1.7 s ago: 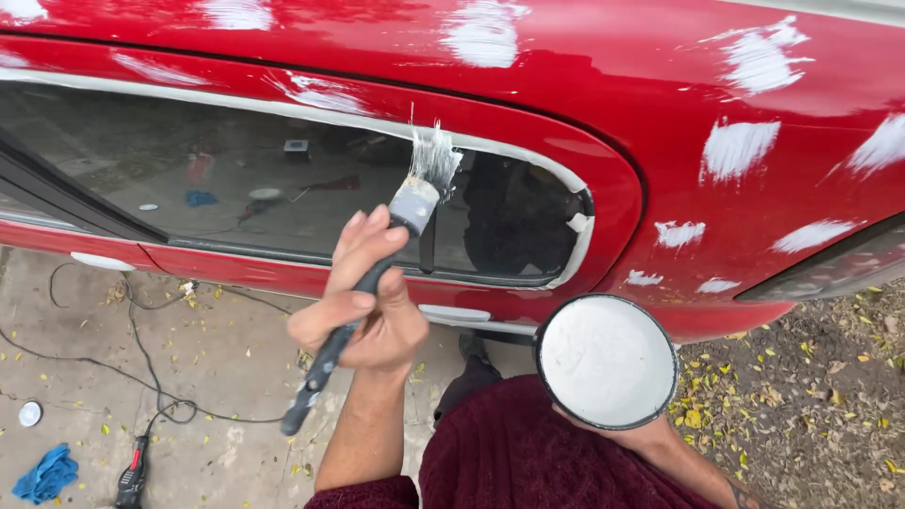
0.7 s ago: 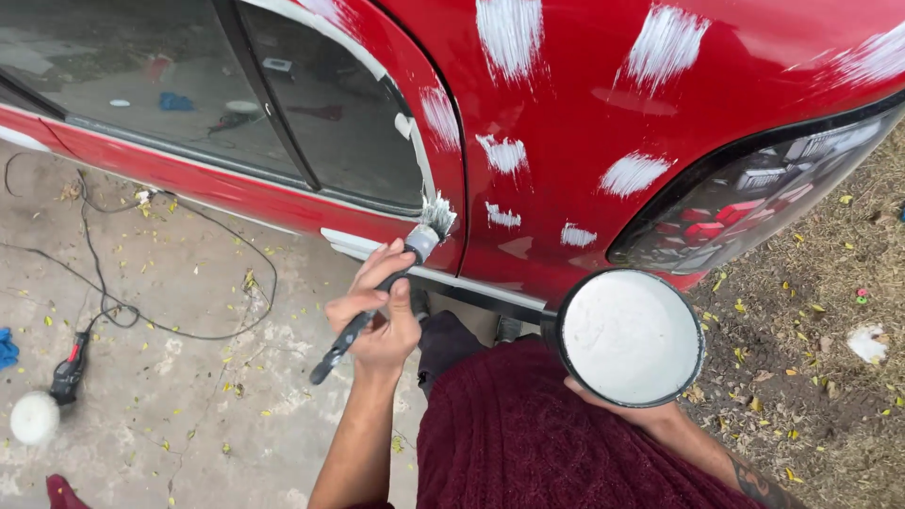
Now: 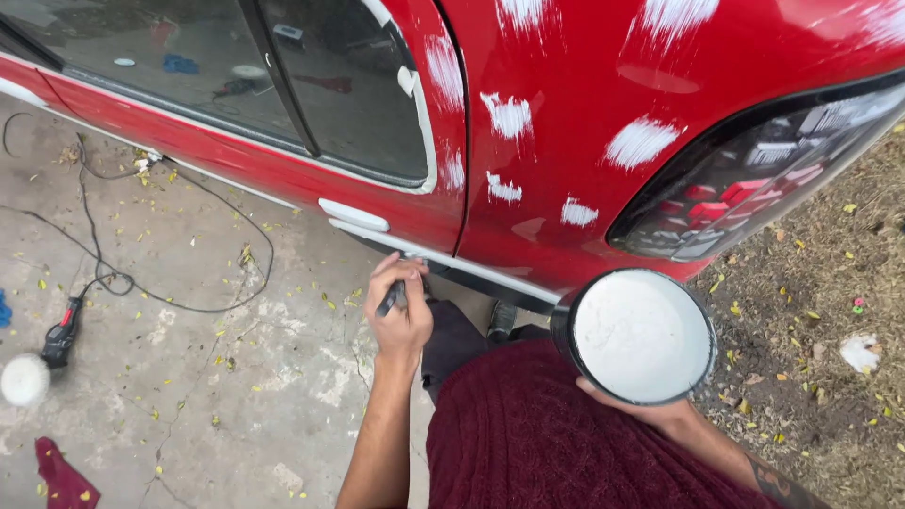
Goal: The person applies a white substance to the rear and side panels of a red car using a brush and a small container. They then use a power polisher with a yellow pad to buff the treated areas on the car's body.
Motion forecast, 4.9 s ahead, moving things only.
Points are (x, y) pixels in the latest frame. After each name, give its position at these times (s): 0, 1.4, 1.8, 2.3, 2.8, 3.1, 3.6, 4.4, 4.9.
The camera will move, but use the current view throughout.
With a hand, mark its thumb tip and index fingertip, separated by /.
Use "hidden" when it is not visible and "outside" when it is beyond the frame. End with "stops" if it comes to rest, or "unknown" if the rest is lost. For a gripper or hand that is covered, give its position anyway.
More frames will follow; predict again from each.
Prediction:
black-handled paintbrush: (396, 287) outside outside outside outside outside outside outside outside
black tub of white compound: (639, 338) outside outside outside outside outside outside outside outside
left hand: (414, 265)/(408, 268) (375, 508)/(376, 480) outside outside outside outside outside outside outside
right hand: (584, 393)/(592, 346) outside outside outside outside outside outside outside outside

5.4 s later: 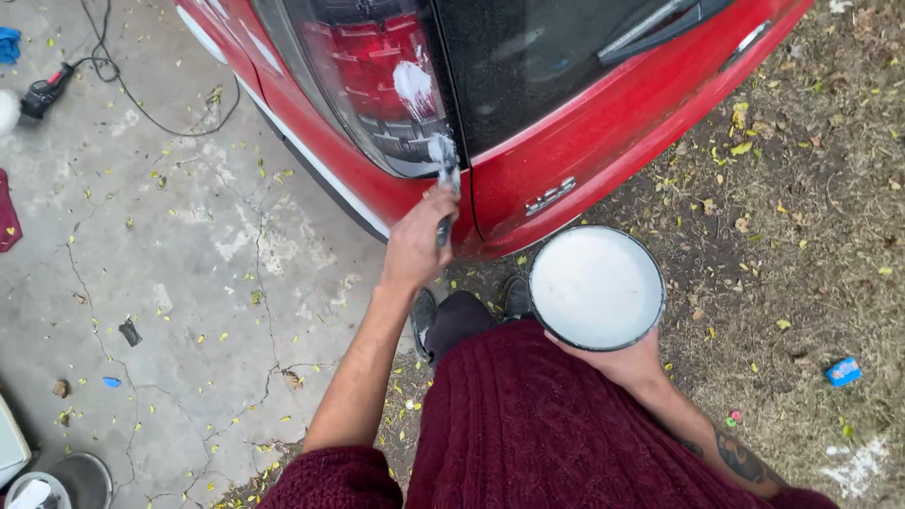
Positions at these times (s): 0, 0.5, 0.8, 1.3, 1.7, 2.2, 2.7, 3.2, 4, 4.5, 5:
black-handled paintbrush: (447, 191) (390, 209) (351, 196) (349, 352) (264, 273) (253, 164) (330, 199) (208, 91) (322, 180) (303, 171) (220, 334)
black tub of white compound: (595, 288) (581, 289) (556, 296) (517, 288) (454, 284) (465, 305) (451, 312) (452, 304) (454, 293) (447, 283) (363, 270)
left hand: (446, 225)/(449, 218) (387, 221)/(378, 229) (341, 204)/(310, 226) (339, 331)/(295, 333) (221, 278)/(186, 265) (217, 159)/(194, 162) (310, 200)/(293, 203) (207, 68)/(200, 64) (297, 182)/(290, 186) (284, 180)/(272, 195) (199, 324)/(175, 326)
right hand: (555, 342)/(606, 271) (543, 346)/(577, 283) (523, 351)/(559, 280) (484, 339)/(513, 258) (427, 335)/(462, 253) (435, 348)/(490, 289) (433, 366)/(476, 306) (440, 356)/(481, 302) (460, 345)/(499, 295) (459, 343)/(486, 284) (380, 327)/(386, 260)

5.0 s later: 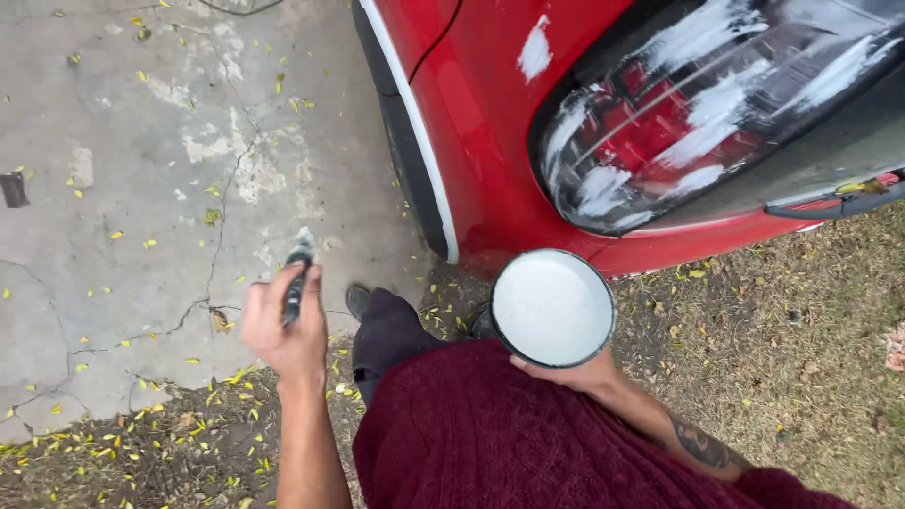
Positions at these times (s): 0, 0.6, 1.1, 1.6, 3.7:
black-handled paintbrush: (297, 276) (58, 209) outside outside outside
black tub of white compound: (552, 308) (391, 171) (214, 58) outside outside
left hand: (331, 276)/(311, 268) (77, 225)/(84, 205) outside outside outside
right hand: (522, 362)/(544, 297) (347, 226)/(356, 166) (175, 105)/(172, 43) outside outside

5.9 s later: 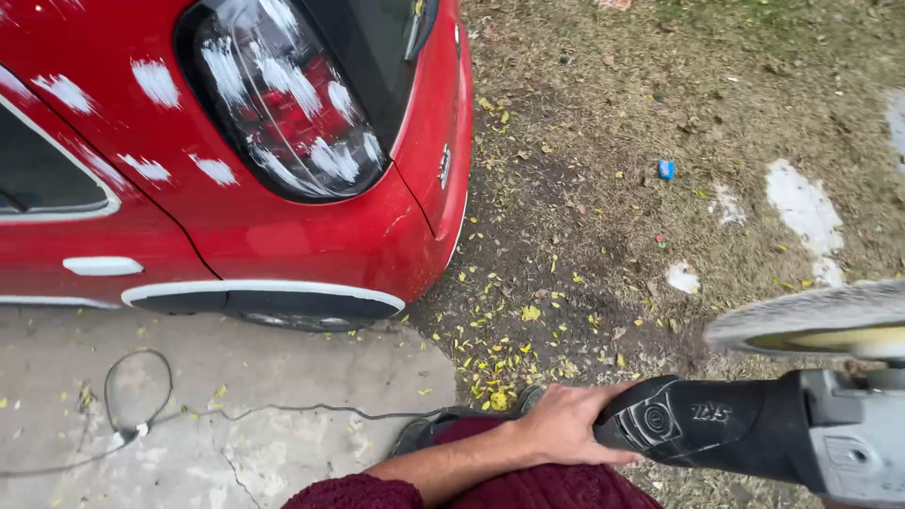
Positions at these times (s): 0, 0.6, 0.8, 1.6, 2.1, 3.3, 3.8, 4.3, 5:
power polisher with yellow and white pad: (799, 410) (586, 252) (534, 248) (469, 164) (432, 95) (427, 61) (471, 142) (489, 106) (500, 125)
left hand: (631, 471)/(633, 385) (545, 400)/(544, 383) (529, 390)/(524, 372) (528, 261)/(477, 269) (514, 211)/(459, 222) (536, 170)/(496, 188) (559, 210)/(523, 237) (569, 173)/(544, 192) (583, 172)/(574, 196)
right hand: outside/(879, 430) (654, 225)/(626, 181) (591, 201)/(557, 166) (497, 113)/(466, 109) (464, 25)/(438, 15) outside (493, 78)/(480, 77) (513, 26)/(485, 35) (518, 46)/(494, 58)

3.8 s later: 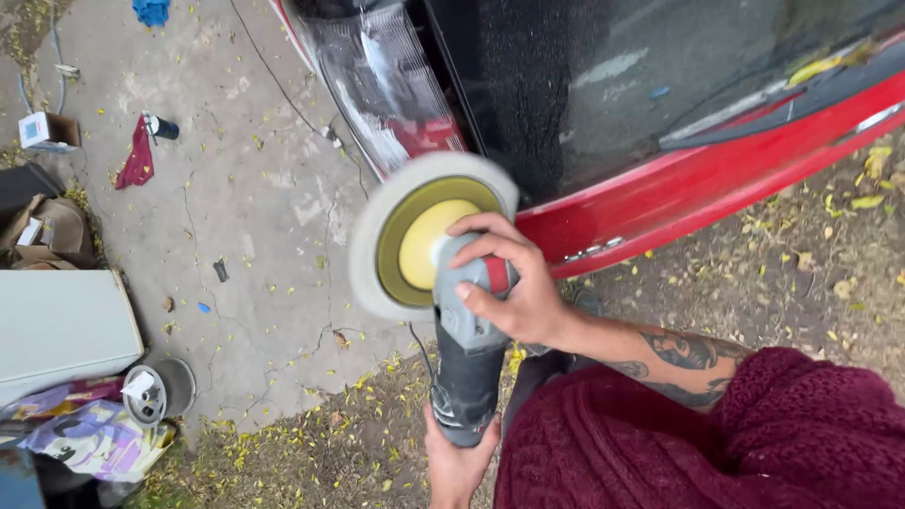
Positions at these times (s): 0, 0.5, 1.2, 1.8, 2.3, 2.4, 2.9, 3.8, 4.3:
power polisher with yellow and white pad: (460, 290) (453, 307) (481, 323) (501, 337) (452, 336) (472, 348) (518, 352) (530, 350) (541, 345)
left hand: (496, 428)/(439, 398) (522, 434)/(434, 424) (574, 442)/(490, 454) (595, 456)/(508, 462) (576, 453)/(481, 475) (583, 459)/(494, 478) (596, 466)/(518, 468) (529, 465)/(470, 428) (566, 458)/(498, 445)
right hand: (461, 300)/(460, 277) (490, 304)/(460, 264) (531, 309)/(493, 282) (552, 320)/(519, 295) (507, 330)/(469, 302) (518, 338)/(483, 312) (544, 329)/(521, 310) (571, 354)/(561, 325) (601, 336)/(566, 305)

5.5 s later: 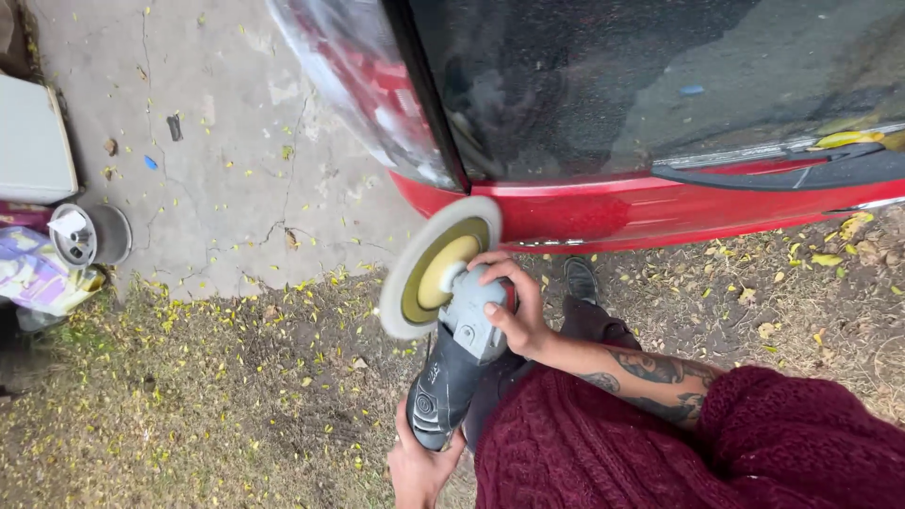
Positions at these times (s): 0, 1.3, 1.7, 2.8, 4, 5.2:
power polisher with yellow and white pad: (460, 311) (355, 262) (344, 259) (346, 266) (375, 266) (388, 274)
left hand: (455, 427)/(396, 393) (289, 335)/(259, 271) (284, 328)/(244, 267) (284, 329)/(247, 275) (288, 317)/(258, 260) (282, 316)/(255, 265)
right hand: (485, 311)/(482, 285) (365, 307)/(381, 281) (342, 314)/(357, 288) (349, 317)/(363, 293) (402, 311)/(408, 284) (422, 347)/(433, 283)

